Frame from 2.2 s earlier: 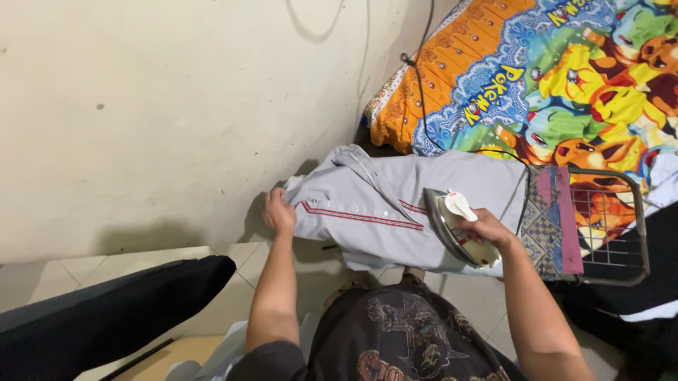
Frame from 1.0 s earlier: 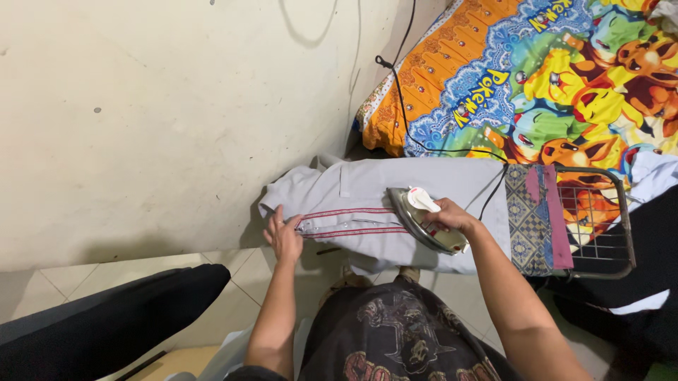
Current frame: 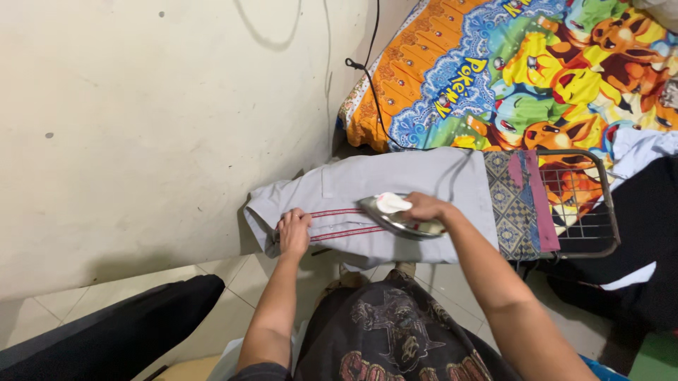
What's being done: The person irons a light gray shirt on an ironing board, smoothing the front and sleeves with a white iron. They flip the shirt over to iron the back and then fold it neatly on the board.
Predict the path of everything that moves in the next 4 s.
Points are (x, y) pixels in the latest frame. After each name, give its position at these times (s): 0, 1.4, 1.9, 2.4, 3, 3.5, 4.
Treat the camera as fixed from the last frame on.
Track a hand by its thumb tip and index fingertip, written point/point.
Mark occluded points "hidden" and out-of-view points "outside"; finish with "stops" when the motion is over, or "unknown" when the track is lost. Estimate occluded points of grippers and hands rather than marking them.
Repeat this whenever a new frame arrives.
white clothes iron: (400, 215) (431, 204) (441, 196) (437, 207) (439, 195) (438, 198) (455, 217)
light gray shirt with red stripes: (355, 206) (355, 206) (355, 206) (355, 206) (355, 206) (362, 206) (373, 208)
left hand: (304, 227)/(310, 223) (350, 232)/(345, 205) (379, 232)/(372, 204) (378, 232)/(370, 204) (409, 218)/(401, 202) (440, 198)/(436, 195) (459, 221)/(451, 215)
right hand: (402, 218)/(398, 213) (432, 195)/(431, 193) (439, 188)/(439, 187) (427, 200)/(432, 209) (478, 177)/(478, 178) (459, 228)/(466, 226) (479, 252)/(483, 251)

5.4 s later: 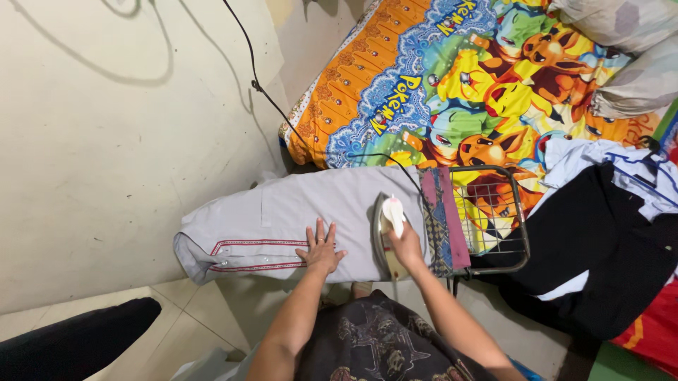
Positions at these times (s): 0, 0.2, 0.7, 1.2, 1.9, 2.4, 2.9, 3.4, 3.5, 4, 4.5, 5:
white clothes iron: (392, 233) (393, 232) (392, 201) (364, 226) (311, 217) (313, 214) (321, 222) (310, 221) (310, 221) (251, 235) (285, 224) (306, 218)
light gray shirt with red stripes: (302, 222) (302, 222) (302, 222) (302, 222) (302, 222) (291, 246) (269, 254) (241, 260) (234, 262) (184, 267) (93, 284) (93, 284)
left hand: (346, 254)/(333, 223) (345, 252)/(334, 223) (342, 253)/(332, 222) (316, 248)/(302, 224) (279, 253)/(276, 235) (240, 226)/(235, 232) (227, 255)/(208, 261) (228, 226)/(221, 228) (226, 226)/(218, 229) (209, 238)/(199, 228) (252, 241)/(243, 224) (268, 244)/(252, 226)
right hand: (391, 229)/(395, 219) (392, 228)/(397, 221) (385, 194)/(387, 195) (365, 225)/(365, 223) (308, 215)/(315, 208) (311, 212)/(316, 205) (320, 222)/(323, 214) (310, 221)/(313, 212) (309, 221)/(311, 212) (245, 237)/(250, 230) (281, 226)/(289, 217) (306, 216)/(309, 212)

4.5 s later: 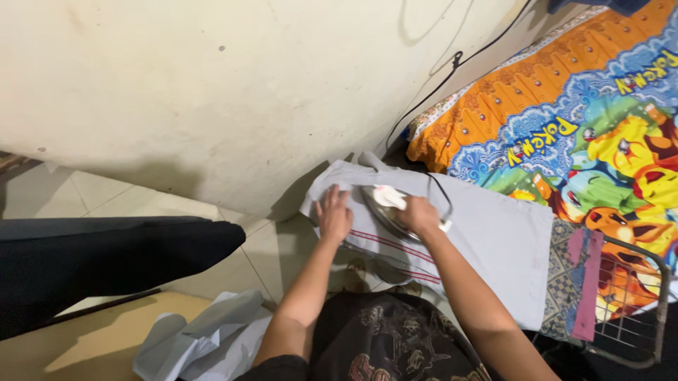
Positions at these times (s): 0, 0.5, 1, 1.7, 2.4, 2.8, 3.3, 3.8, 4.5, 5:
white clothes iron: (396, 211) (417, 214) (359, 197) (423, 220) (399, 207) (432, 219) (397, 208) (366, 203) (409, 217) (433, 227)
light gray shirt with red stripes: (450, 235) (450, 235) (450, 235) (450, 235) (450, 235) (450, 235) (450, 235) (450, 235) (418, 249) (406, 232)
left hand: (349, 210)/(347, 191) (361, 220)/(352, 196) (337, 214)/(328, 194) (371, 218)/(365, 197) (370, 224)/(364, 199) (370, 225)/(364, 200) (358, 220)/(356, 201) (329, 216)/(325, 207) (335, 189)/(311, 174) (329, 196)/(318, 193)
right hand: (394, 211)/(401, 205) (420, 213)/(420, 210) (356, 195)/(362, 193) (429, 218)/(432, 216) (401, 204)/(404, 201) (439, 216)/(441, 212) (396, 204)/(400, 202) (363, 204)/(368, 202) (409, 214)/(415, 214) (433, 222)/(433, 224)

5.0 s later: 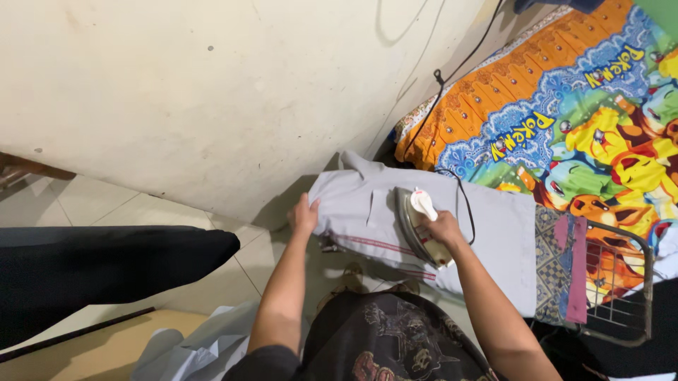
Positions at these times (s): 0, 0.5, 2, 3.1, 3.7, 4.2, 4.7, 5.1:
white clothes iron: (423, 225) (399, 224) (403, 223) (402, 217) (429, 238) (373, 216) (428, 229) (477, 249)
light gray shirt with red stripes: (394, 228) (439, 229) (383, 229) (383, 229) (413, 221) (473, 212) stops
left hand: (319, 200)/(308, 197) (331, 211)/(322, 191) (350, 222)/(339, 198) (344, 216)/(335, 195) (307, 185)/(303, 180) (337, 194)/(331, 180) (355, 221)/(349, 198) (356, 222)/(350, 200)
right hand: (422, 220)/(423, 223) (398, 219)/(403, 220) (398, 217)/(403, 220) (396, 208)/(404, 220) (423, 226)/(428, 240) (366, 203)/(371, 220) (423, 216)/(429, 229) (476, 235)/(481, 252)

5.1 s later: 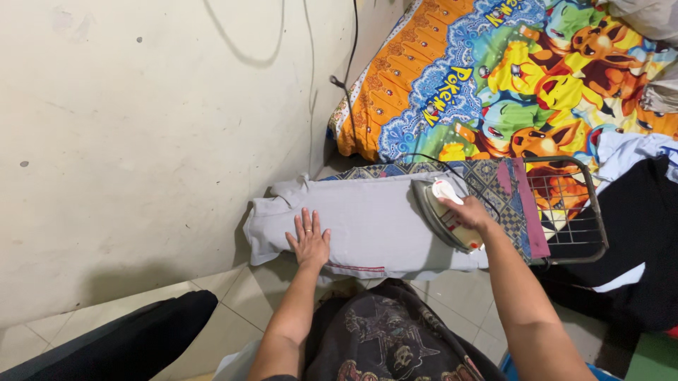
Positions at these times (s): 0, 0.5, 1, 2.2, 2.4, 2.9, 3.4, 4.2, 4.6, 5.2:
white clothes iron: (447, 213) (395, 210) (359, 207) (338, 215) (362, 213) (424, 213) (465, 217) (542, 213) (554, 215) (548, 212)
left hand: (328, 231)/(314, 212) (329, 231)/(315, 211) (328, 229)/(313, 210) (314, 218)/(299, 206) (324, 223)/(308, 209) (363, 232)/(352, 211) (389, 234)/(378, 212) (432, 234)/(424, 212) stops
right hand: (441, 200)/(453, 214) (385, 203)/(395, 210) (348, 200)/(364, 205) (330, 205)/(345, 213) (355, 202)/(369, 210) (413, 198)/(425, 210) (447, 198)/(459, 215) (515, 200)/(522, 210) (527, 200)/(531, 207) (518, 198)/(537, 190)

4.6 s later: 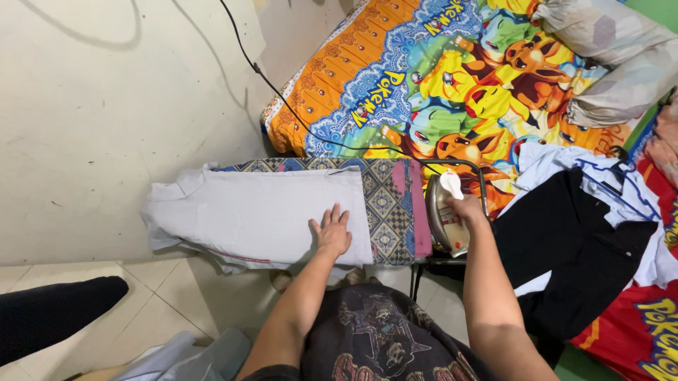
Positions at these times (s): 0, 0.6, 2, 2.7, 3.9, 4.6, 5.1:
light gray shirt with red stripes: (265, 215) (265, 215) (221, 229) (266, 235) (281, 234) (268, 242) (282, 225)
left hand: (348, 236)/(346, 212) (347, 235)/(344, 211) (278, 222)/(272, 199) (261, 222)/(238, 214) (310, 163)/(311, 168) (287, 201)/(297, 183) (261, 174)/(263, 172)
right hand: (445, 199)/(448, 207) (435, 197)/(454, 190) (292, 191)/(294, 204) (305, 184)/(298, 169) (321, 223)/(337, 187) (345, 196)/(351, 194) (404, 193)/(401, 184)

